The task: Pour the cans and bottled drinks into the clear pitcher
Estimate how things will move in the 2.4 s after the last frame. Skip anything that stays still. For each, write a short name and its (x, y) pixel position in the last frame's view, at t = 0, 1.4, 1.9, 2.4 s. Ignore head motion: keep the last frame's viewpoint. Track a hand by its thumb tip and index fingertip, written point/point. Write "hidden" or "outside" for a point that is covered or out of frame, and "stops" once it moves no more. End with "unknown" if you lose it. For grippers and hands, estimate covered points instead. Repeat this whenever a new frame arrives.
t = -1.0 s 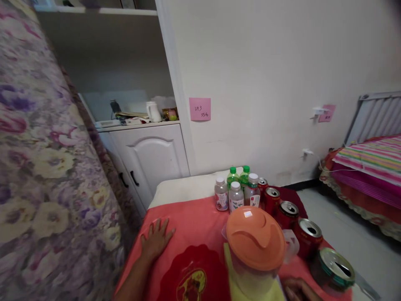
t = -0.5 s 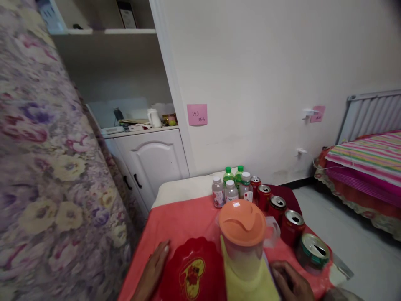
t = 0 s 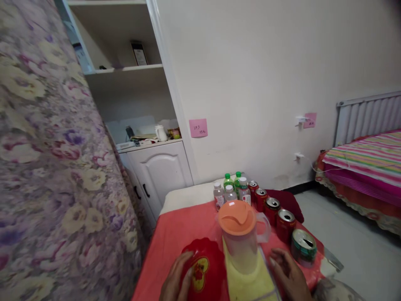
orange pitcher lid: (237, 217) (235, 195) (215, 234) (194, 274)
left hand: (192, 267)/(195, 253) (236, 195)/(234, 195) unknown
right hand: (271, 259)/(270, 252) (256, 235)/(261, 234) (260, 239)/(260, 224) (263, 245)/(264, 227)

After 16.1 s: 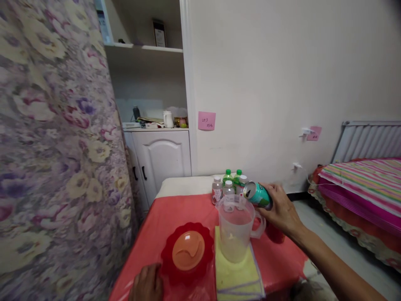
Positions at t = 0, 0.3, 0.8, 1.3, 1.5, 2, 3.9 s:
teal green drink can: (259, 195) (257, 195) (255, 194) (255, 190) (256, 189) (257, 188) (251, 184)
right hand: (260, 205)/(258, 185) (259, 204)/(256, 185) (259, 203)/(254, 185) (259, 199)/(253, 180) (260, 199)/(254, 180) (260, 197)/(255, 179) (257, 192)/(250, 173)

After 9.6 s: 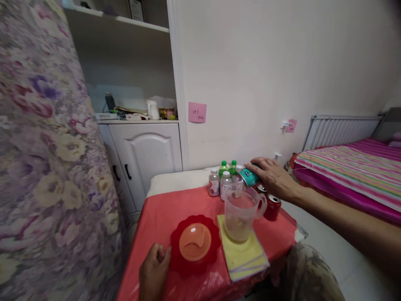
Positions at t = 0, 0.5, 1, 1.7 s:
teal green drink can: (250, 176) (246, 180) (243, 189) (244, 186)
right hand: (258, 176)/(245, 167) (254, 179)/(240, 172) (251, 184)/(235, 181) (253, 183)/(237, 179)

